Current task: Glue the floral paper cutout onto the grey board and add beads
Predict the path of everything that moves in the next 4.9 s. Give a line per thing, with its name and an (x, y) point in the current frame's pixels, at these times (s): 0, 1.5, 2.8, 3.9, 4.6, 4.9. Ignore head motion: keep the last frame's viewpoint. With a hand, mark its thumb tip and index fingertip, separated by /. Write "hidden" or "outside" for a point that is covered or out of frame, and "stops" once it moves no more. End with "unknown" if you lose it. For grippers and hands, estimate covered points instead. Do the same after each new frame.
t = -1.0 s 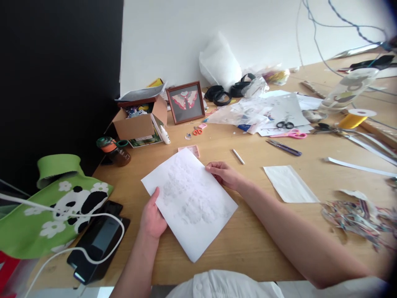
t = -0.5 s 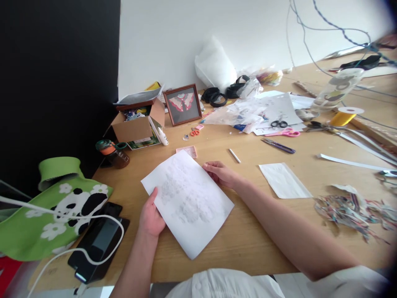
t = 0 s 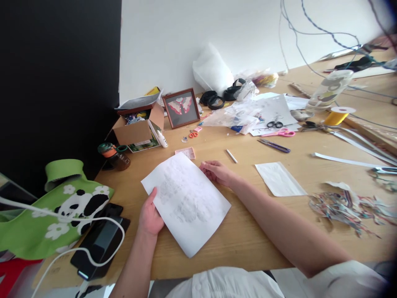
grey sheet with floral butterfly cutout and white back: (185, 199) (164, 202) (177, 202) (139, 180) (198, 204) (198, 202)
left hand: (158, 191)/(168, 184) (133, 194)/(142, 184) (148, 192)/(155, 184) (137, 186)/(134, 176) (218, 234)/(214, 204) (233, 242)/(220, 208)
right hand: (199, 164)/(200, 171) (203, 158)/(203, 167) (195, 178)/(200, 184) (215, 147)/(212, 155) (217, 144)/(214, 153) (194, 172)/(192, 165)

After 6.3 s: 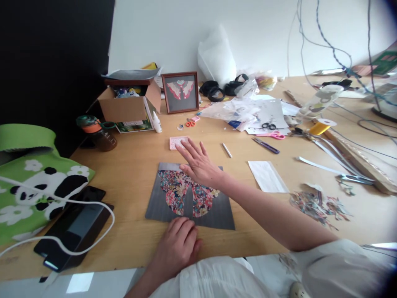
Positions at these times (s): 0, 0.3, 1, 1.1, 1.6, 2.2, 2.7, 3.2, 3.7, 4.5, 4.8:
left hand: (196, 238)/(198, 232) (196, 238)/(198, 229) (199, 238)/(199, 228) (199, 238)/(199, 228) (171, 229)/(173, 222) (168, 230)/(170, 223) stops
right hand: (178, 172)/(175, 152) (179, 183)/(175, 165) (174, 177)/(171, 160) (165, 179)/(162, 160) (155, 185)/(152, 168) (144, 195)/(139, 177) (149, 184)/(143, 165) (154, 162)/(151, 148) (155, 166)/(151, 153) (142, 164)/(138, 148) (148, 182)/(143, 168)

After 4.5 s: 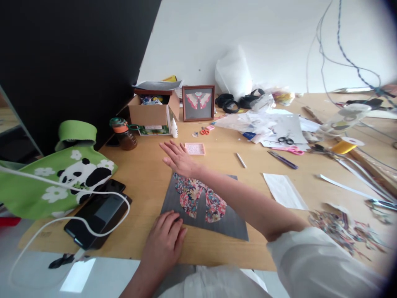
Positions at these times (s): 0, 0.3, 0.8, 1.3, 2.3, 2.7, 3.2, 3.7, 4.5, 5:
left hand: (181, 229)/(183, 224) (181, 229)/(183, 224) (182, 229)/(184, 224) (185, 225)/(187, 222) (246, 187)/(245, 172) (228, 161)/(234, 162) (190, 156)/(190, 153) (173, 171)/(175, 163) (162, 168)/(153, 156) (172, 172)/(168, 159)
right hand: (162, 164)/(159, 149) (164, 182)/(160, 168) (219, 190)/(217, 171) (235, 229)/(228, 215) (266, 221)/(263, 204) (261, 219)/(255, 204) (215, 179)/(211, 162) (201, 180)/(197, 167) (176, 180)/(173, 167) (196, 167)/(196, 155)

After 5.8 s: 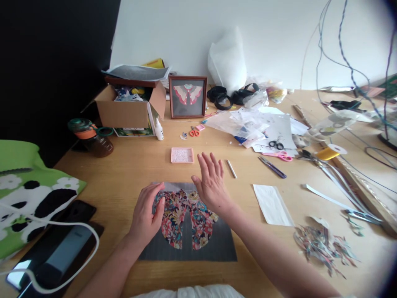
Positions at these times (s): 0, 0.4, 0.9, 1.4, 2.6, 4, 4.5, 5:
left hand: (161, 199)/(165, 185) (161, 199)/(165, 186) (164, 200)/(166, 187) (150, 201)/(147, 187) (146, 203)/(140, 189) (158, 191)/(158, 179) (160, 194)/(160, 181) (162, 195)/(162, 183)
right hand: (194, 177)/(198, 157) (186, 184)/(188, 167) (179, 203)/(179, 180) (164, 197)/(166, 172) (138, 215)/(136, 189) (189, 191)/(183, 173) (185, 183)/(184, 167) (182, 195)/(181, 175)

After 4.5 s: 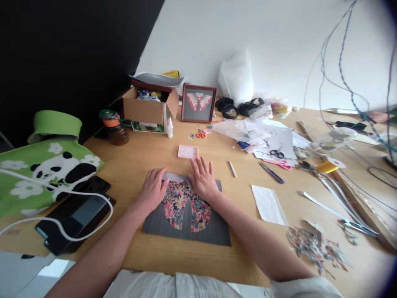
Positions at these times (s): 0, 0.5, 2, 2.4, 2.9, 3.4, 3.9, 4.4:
left hand: (166, 178)/(167, 168) (168, 179)/(169, 170) (168, 180)/(169, 171) (169, 180)/(170, 172) (167, 181)/(170, 172) (163, 179)/(167, 171) (150, 173)/(149, 157) (150, 173)/(149, 157)
right hand: (189, 174)/(189, 160) (186, 182)/(186, 165) (188, 180)/(191, 165) (184, 187)/(186, 171) (182, 196)/(183, 178) (176, 200)/(178, 182) (158, 200)/(159, 181) (156, 187)/(157, 171)

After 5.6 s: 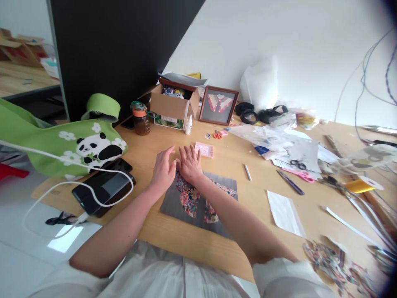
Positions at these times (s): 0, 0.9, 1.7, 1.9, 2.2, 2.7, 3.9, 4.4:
left hand: (174, 160)/(175, 147) (175, 162)/(177, 148) (177, 164)/(181, 152) (178, 165)/(182, 153) (178, 165)/(183, 153) (179, 166)/(183, 154) (197, 195)/(201, 176) (198, 201)/(201, 176)
right hand: (177, 158)/(180, 147) (185, 166)/(187, 154) (200, 164)/(204, 152) (197, 169)/(201, 157) (200, 169)/(203, 155) (198, 178)/(200, 163) (236, 180)/(235, 168) (240, 186)/(238, 172)

